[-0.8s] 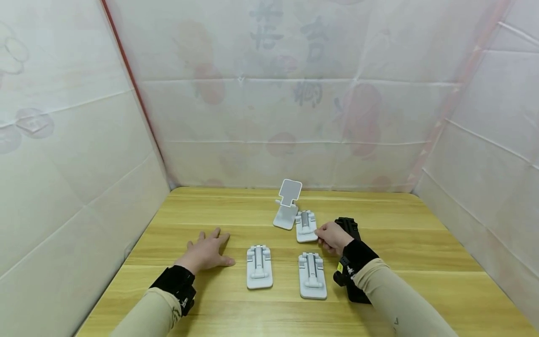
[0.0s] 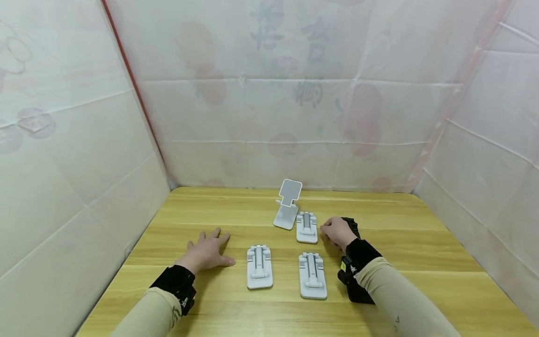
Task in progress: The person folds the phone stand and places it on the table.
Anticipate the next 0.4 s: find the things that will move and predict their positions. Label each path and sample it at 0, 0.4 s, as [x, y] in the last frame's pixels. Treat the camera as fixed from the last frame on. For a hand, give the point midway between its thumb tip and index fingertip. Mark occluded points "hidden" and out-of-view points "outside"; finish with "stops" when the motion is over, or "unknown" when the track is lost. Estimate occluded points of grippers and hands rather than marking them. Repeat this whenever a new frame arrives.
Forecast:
right hand: [320, 233] [312, 214]

